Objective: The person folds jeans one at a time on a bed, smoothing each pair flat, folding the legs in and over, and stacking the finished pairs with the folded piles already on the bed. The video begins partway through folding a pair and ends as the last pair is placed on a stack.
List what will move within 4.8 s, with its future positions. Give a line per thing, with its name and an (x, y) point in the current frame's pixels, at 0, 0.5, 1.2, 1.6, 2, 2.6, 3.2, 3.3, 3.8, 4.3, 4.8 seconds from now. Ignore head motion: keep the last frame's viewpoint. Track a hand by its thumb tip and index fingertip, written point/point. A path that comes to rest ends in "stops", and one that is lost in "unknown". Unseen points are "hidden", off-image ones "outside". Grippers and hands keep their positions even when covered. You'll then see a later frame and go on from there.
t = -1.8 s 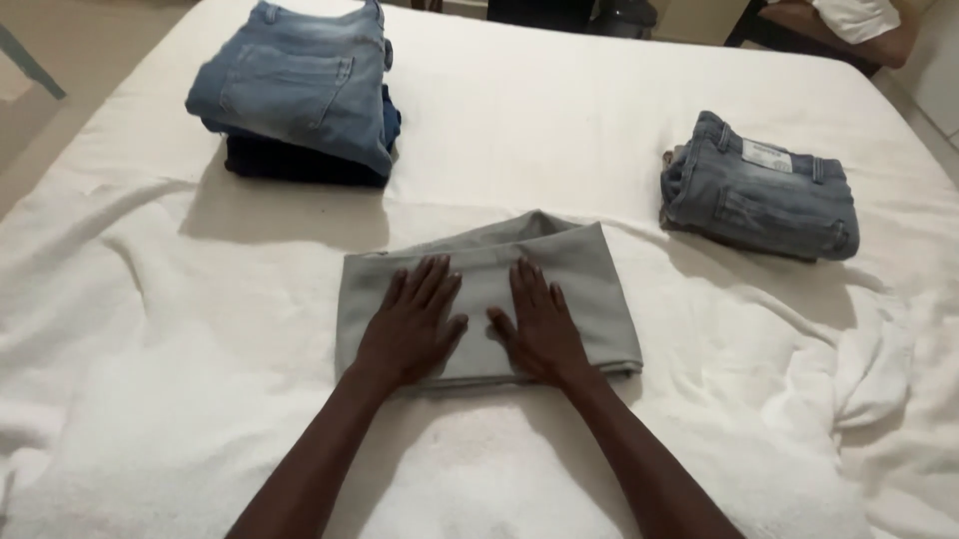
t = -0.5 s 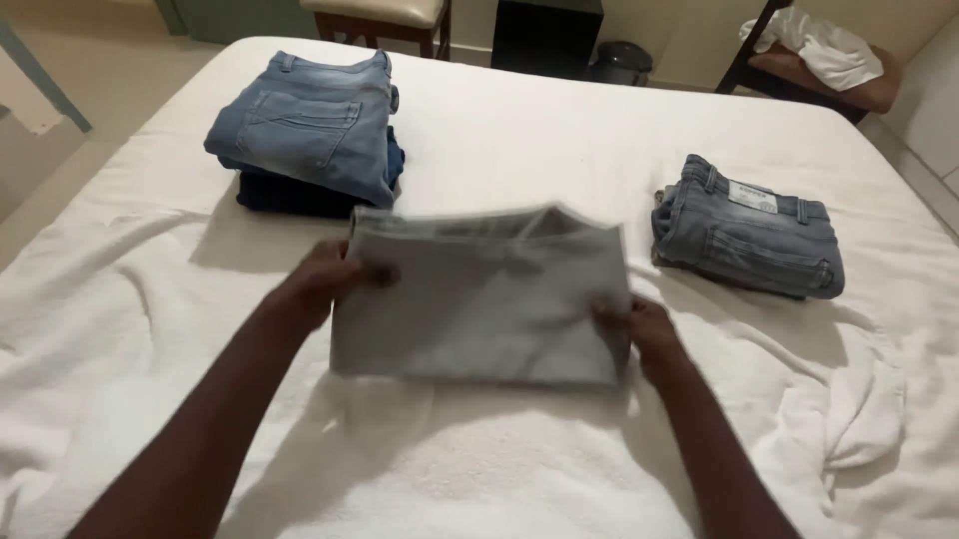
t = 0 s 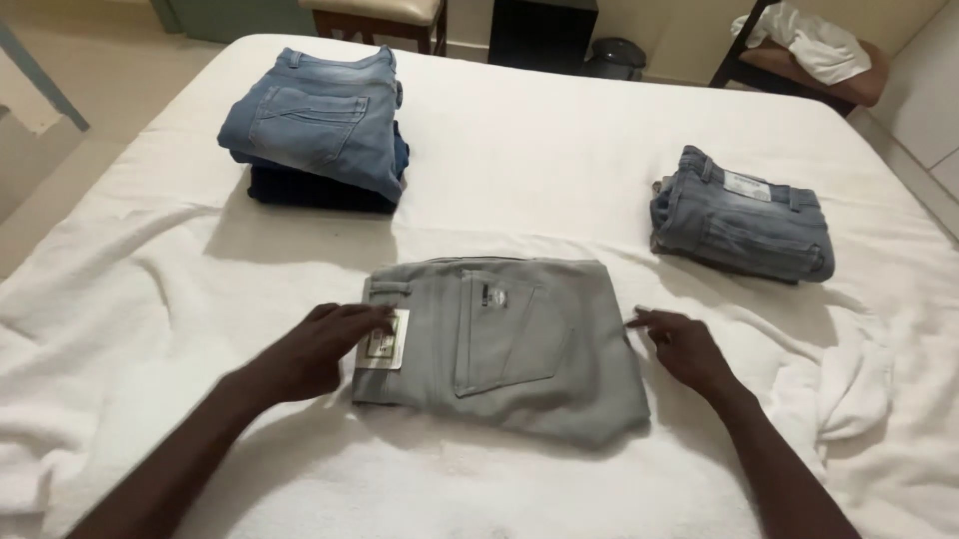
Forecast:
light gray jeans: (502, 347) (501, 346) (488, 376) (510, 251) (504, 324) (488, 327) (461, 331) (439, 323) (391, 316) (394, 317) (476, 247)
left hand: (352, 359)/(388, 325) (478, 349)/(472, 299) (402, 299)/(329, 290) (389, 217)/(351, 159) (424, 384)/(428, 296) (552, 327)/(520, 281) (484, 330)/(493, 317) (425, 306)/(464, 307) (354, 312)/(343, 309) (361, 317)/(329, 301) (444, 271)/(449, 258)
right hand: (633, 339)/(624, 319) (503, 339)/(512, 295) (574, 325)/(618, 301) (649, 235)/(653, 227) (645, 365)/(644, 346) (587, 370)/(607, 371) (524, 357)/(538, 330) (470, 366)/(485, 315) (340, 400)/(325, 342) (413, 324)/(447, 318) (515, 317)/(524, 244)

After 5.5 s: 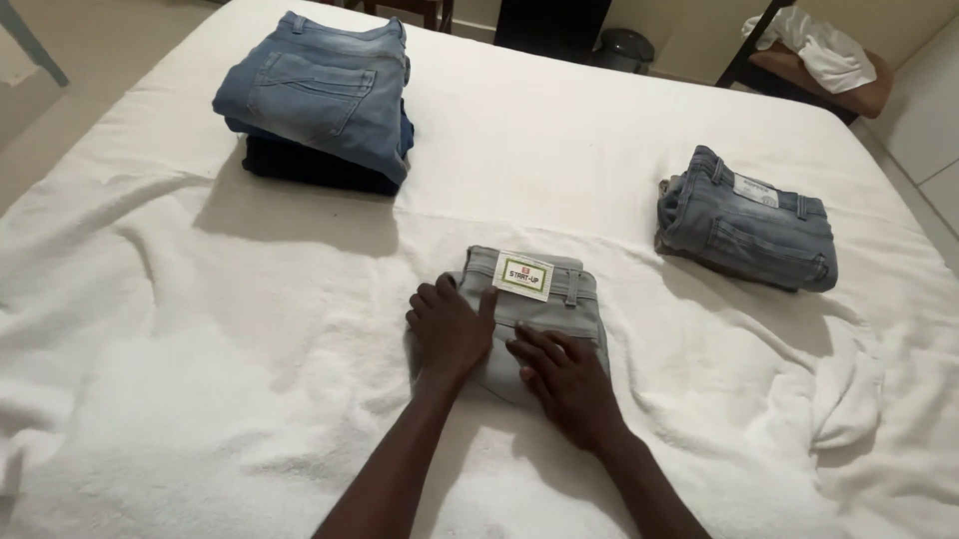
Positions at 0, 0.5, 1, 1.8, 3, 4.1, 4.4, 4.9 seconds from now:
light gray jeans: (517, 322) (497, 325) (518, 355) (766, 224) (751, 212) stops
faded light blue jeans: (316, 90) (316, 90) (316, 90) (316, 90) (317, 110) (502, 270) (495, 278) (489, 296)
left hand: (495, 292)/(444, 287) (484, 300)/(422, 286) (481, 322)/(470, 326) (741, 199)/(724, 183) (343, 148)/(308, 187) (481, 287)/(474, 268) (428, 305)/(411, 272) (592, 336)/(542, 278)
right hand: (520, 374)/(514, 338) (522, 317)/(573, 283) (583, 342)/(581, 352) (828, 218)/(853, 213) (549, 323)/(550, 307) (634, 279)/(570, 276) (621, 295)/(595, 288) (620, 292)/(559, 297)

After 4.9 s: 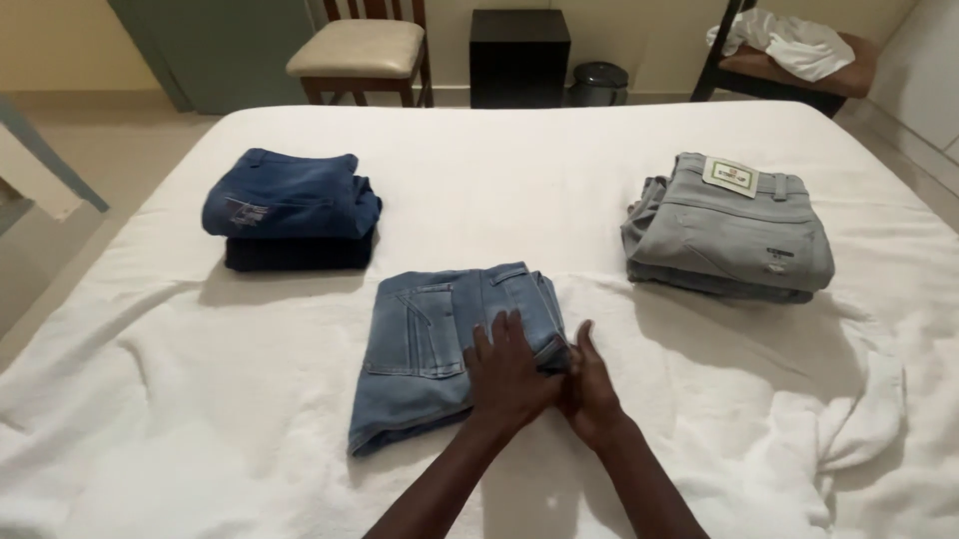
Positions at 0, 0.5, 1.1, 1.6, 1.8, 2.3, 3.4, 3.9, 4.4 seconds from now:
faded light blue jeans: (457, 347) (448, 338) (437, 326) (431, 373) (420, 374) (401, 375) (506, 383) (526, 376) (525, 386)
left hand: (568, 372)/(511, 319) (545, 331)/(523, 317) (246, 246)/(257, 262) (240, 378)/(228, 382) (228, 365)/(215, 362) (344, 360)/(328, 327) (768, 340)/(743, 308) (676, 445)/(660, 375) (725, 399)/(710, 346)
right hand: (588, 323)/(531, 336) (554, 325)/(530, 324) (606, 322)/(598, 317) (453, 447)/(472, 371) (442, 443)/(451, 388) (499, 357)/(507, 338) (847, 344)/(840, 332) outside (723, 370)/(723, 329)

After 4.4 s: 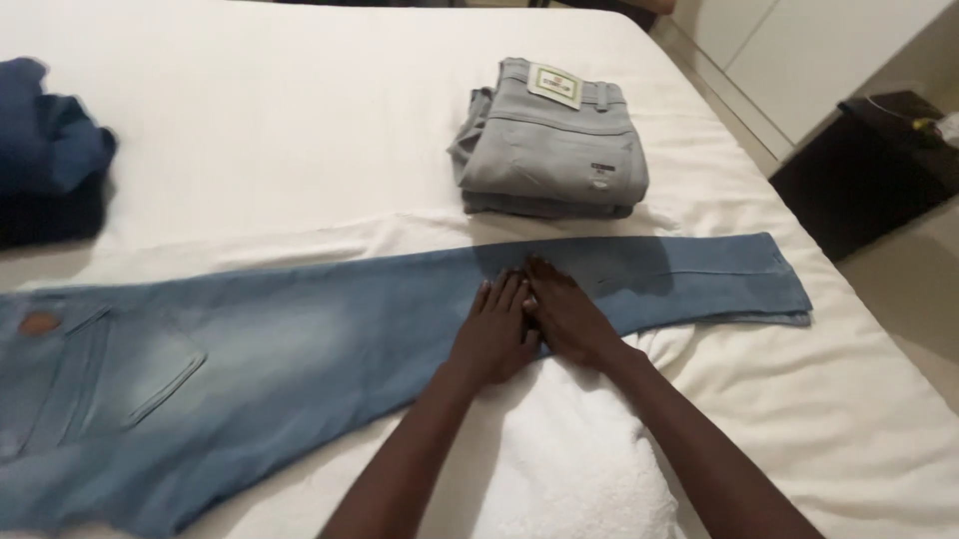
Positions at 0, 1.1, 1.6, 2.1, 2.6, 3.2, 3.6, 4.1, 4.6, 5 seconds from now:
faded light blue jeans: (367, 337) (367, 337) (367, 337) (367, 337) (367, 337) (367, 337) (372, 339) (252, 373) (258, 371) (244, 369)
left hand: (535, 332)/(524, 282) (431, 344)/(421, 296) (206, 367)/(201, 319) (108, 361)/(75, 315) (397, 349)/(376, 298) (578, 332)/(581, 292) (579, 336)/(583, 302) (440, 278)/(444, 281) (403, 288)/(381, 279) (393, 292)/(354, 273)
right hand: (535, 304)/(535, 264) (541, 303)/(549, 283) (217, 363)/(223, 309) (331, 324)/(338, 273) (505, 296)/(506, 251) (693, 280)/(692, 255) (796, 283)/(842, 294) (468, 328)/(459, 308) (479, 362)/(467, 301) (583, 338)/(598, 279)

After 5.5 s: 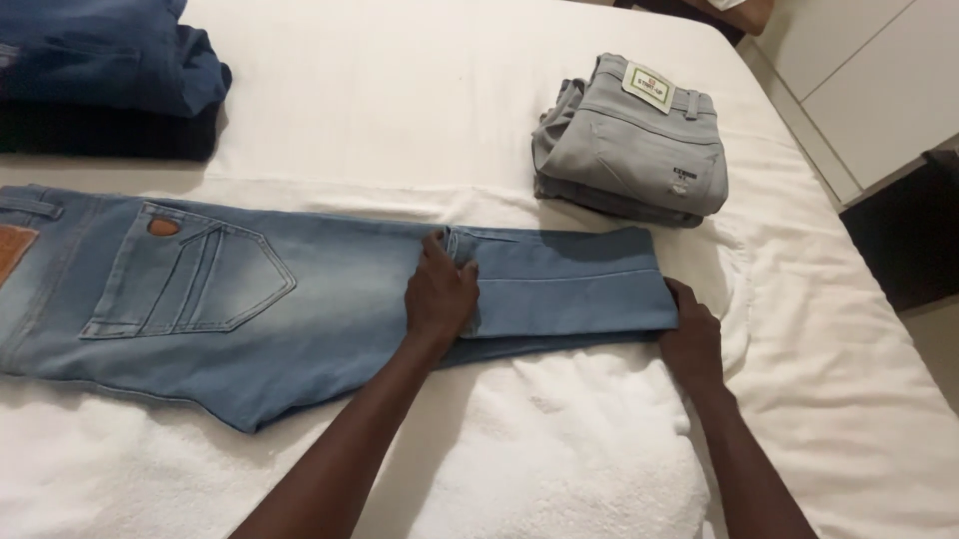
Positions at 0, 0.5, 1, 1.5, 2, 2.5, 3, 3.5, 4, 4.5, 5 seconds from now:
faded light blue jeans: (337, 302) (344, 303) (344, 303) (344, 303) (329, 295) (196, 331) (219, 308) (213, 298) (213, 298) (328, 294) (384, 298)
left hand: (475, 268)/(441, 239) (547, 295)/(524, 243) (524, 284)/(486, 229) (517, 289)/(499, 240) (452, 288)/(446, 245) (349, 221)/(361, 221) (232, 262)/(203, 252) (310, 267)/(296, 221) (249, 266)/(201, 206) (326, 276)/(255, 227) (360, 233)/(326, 224)
right hand: (671, 327)/(674, 278) (578, 292)/(591, 250) (641, 279)/(647, 252) (590, 282)/(601, 247) (646, 285)/(669, 293) (325, 284)/(317, 253) (390, 334)/(372, 287) (307, 300)/(320, 253) (355, 265)/(399, 218) (475, 263)/(496, 259) (544, 259)/(570, 259)

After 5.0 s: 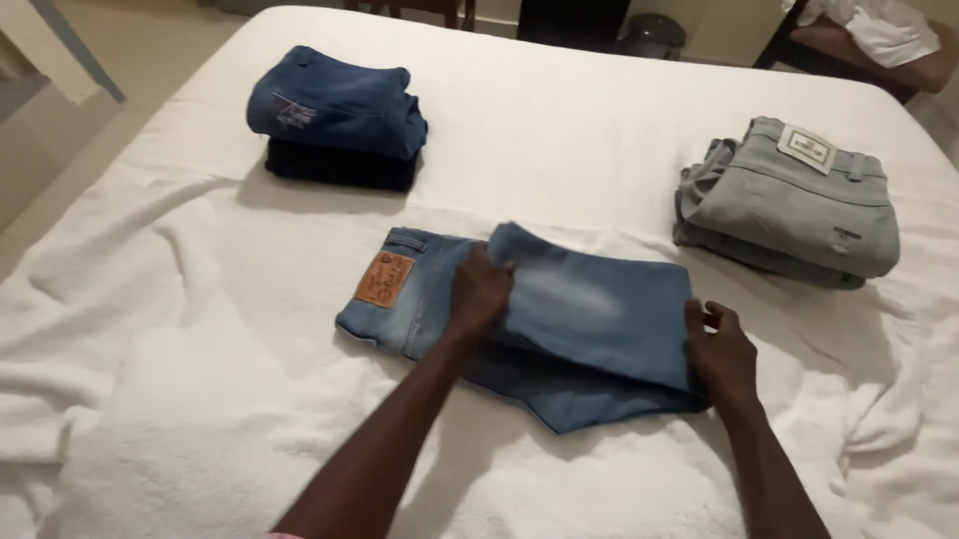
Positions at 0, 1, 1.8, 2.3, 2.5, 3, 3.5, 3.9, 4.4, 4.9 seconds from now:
faded light blue jeans: (532, 322) (515, 319) (513, 329) (513, 329) (513, 329) (510, 325) (497, 331) (419, 311) (392, 313) (386, 331)
left hand: (513, 264)/(484, 254) (409, 299)/(366, 274) (499, 302)/(472, 248) (422, 303)/(394, 254) (476, 288)/(440, 242) (544, 331)/(523, 277) (516, 359)/(530, 322) (428, 275)/(457, 275) (365, 282)/(354, 291) (379, 306)/(361, 310)
right hand: (685, 304)/(709, 308) (633, 317)/(658, 287) (593, 299)/(613, 263) (628, 310)/(655, 289) (617, 307)/(648, 294) (617, 329)/(654, 336) (606, 348)/(620, 346) (452, 346)/(478, 310) (356, 382)/(349, 338) (417, 310)/(483, 290)

